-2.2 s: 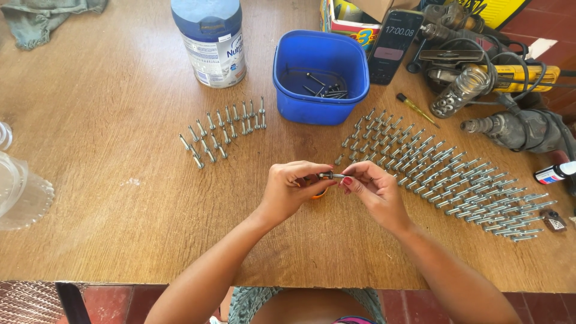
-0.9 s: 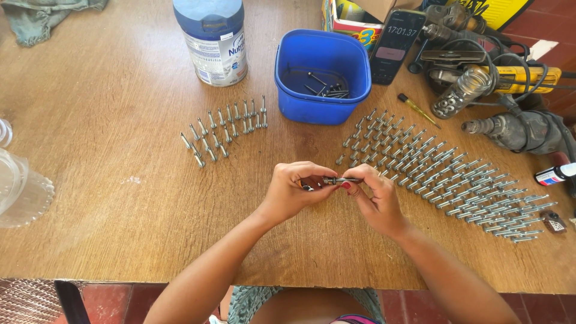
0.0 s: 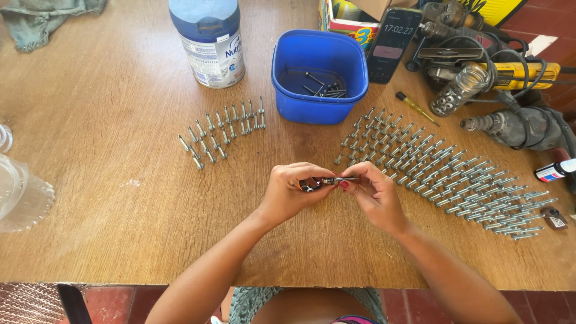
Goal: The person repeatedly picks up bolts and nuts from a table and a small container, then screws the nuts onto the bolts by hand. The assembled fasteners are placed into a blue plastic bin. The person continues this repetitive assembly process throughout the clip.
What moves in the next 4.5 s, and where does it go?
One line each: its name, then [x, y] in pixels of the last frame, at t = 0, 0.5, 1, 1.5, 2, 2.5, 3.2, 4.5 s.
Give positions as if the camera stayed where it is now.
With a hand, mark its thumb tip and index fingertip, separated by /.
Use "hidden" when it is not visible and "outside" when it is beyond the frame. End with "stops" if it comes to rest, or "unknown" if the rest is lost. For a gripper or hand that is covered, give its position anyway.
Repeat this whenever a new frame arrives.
right hand: [343, 182]/[343, 176] [349, 169]/[349, 196] [342, 181]/[341, 175] [349, 169]/[347, 201] [346, 175]/[342, 180] [347, 174]/[337, 177] [349, 172]/[344, 183] [354, 167]/[347, 180]

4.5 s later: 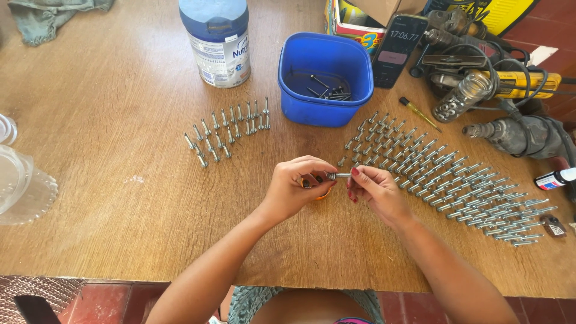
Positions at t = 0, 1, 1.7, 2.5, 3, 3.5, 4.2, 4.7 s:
silver bolt with nut: [340, 176] [335, 88] hidden hidden hidden hidden hidden hidden
silver bolt: [226, 151] [226, 151] [226, 151] [247, 129] [321, 141] [319, 143] [338, 162] [342, 166]
left hand: [333, 182]/[335, 170] [319, 197]/[318, 192] [320, 195]/[321, 191] [330, 176]/[328, 168] [307, 144]/[310, 137] [307, 144]/[310, 139] [332, 171]/[333, 159] [332, 174]/[335, 161]
right hand: [357, 169]/[349, 182] [344, 84]/[343, 80] [286, 100]/[281, 92] [257, 126]/[252, 124] [326, 150]/[335, 135] [315, 194]/[316, 192] [353, 168]/[360, 158] [353, 173]/[356, 160]

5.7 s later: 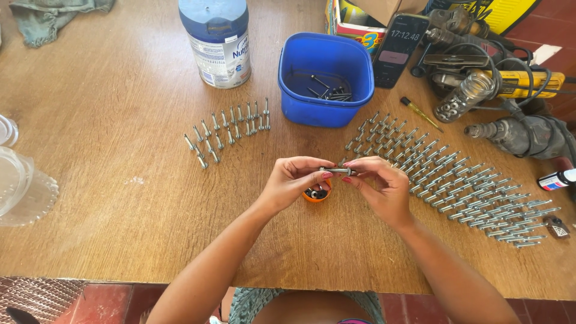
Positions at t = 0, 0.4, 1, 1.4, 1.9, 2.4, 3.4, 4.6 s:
small dark nut: [349, 172] [349, 178] [350, 174] [345, 172] [333, 177] [327, 167] [327, 167] [333, 174]
left hand: [329, 176]/[331, 165] [334, 183]/[337, 171] [330, 169]/[334, 161] [345, 194]/[345, 179] [338, 188]/[336, 170] [330, 177]/[329, 161] [329, 175]/[330, 160] [334, 182]/[336, 167]
right hand: [344, 178]/[348, 165] [350, 171]/[347, 188] [340, 179]/[341, 164] [343, 178]/[342, 173] [341, 180]/[336, 173] [352, 171]/[352, 162] [349, 170]/[350, 160] [352, 167]/[349, 185]

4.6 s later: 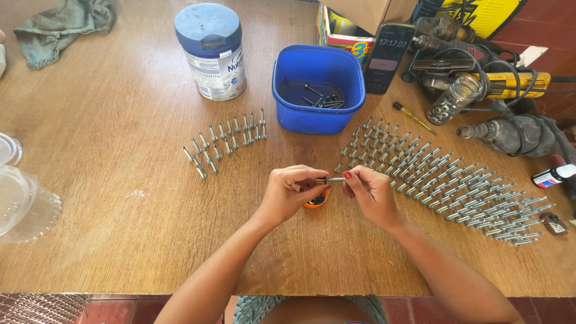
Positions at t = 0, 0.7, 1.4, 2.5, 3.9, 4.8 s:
right hand: [345, 172]/[343, 190] [342, 176]/[340, 176] [341, 177]/[339, 169] [338, 177]/[338, 168] [344, 172]/[341, 194] [344, 175]/[341, 196]

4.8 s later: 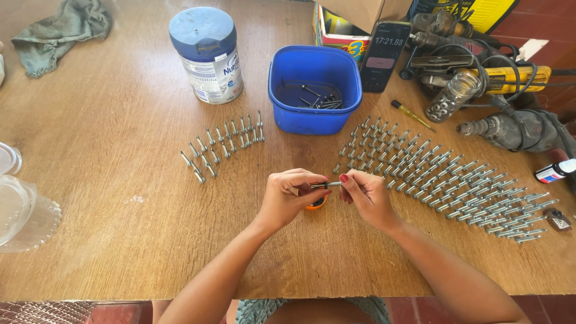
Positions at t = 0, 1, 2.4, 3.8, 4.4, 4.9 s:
right hand: [343, 175]/[341, 197] [344, 177]/[346, 203] [341, 180]/[339, 172] [340, 181]/[335, 181] [338, 184]/[340, 173] [340, 181]/[346, 208]

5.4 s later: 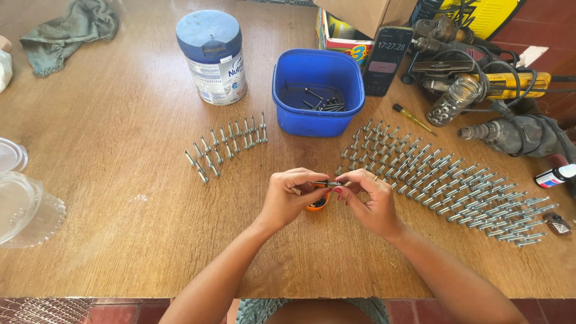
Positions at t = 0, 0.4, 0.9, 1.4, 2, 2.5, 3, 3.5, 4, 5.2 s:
left hand: [328, 191]/[329, 178] [333, 197]/[334, 185] [328, 184]/[328, 171] [330, 190]/[327, 160] [331, 188]/[328, 161] [334, 195]/[333, 165] [333, 190]/[334, 167] [331, 188]/[333, 168] [338, 194]/[340, 175] [329, 189]/[331, 173]
right hand: [337, 187]/[338, 180] [342, 181]/[343, 204] [336, 183]/[327, 183] [333, 193]/[321, 187] [333, 192]/[321, 187] [328, 202]/[327, 196] [333, 195]/[322, 190] [333, 194]/[323, 189] [325, 204]/[330, 196] [332, 195]/[323, 189]

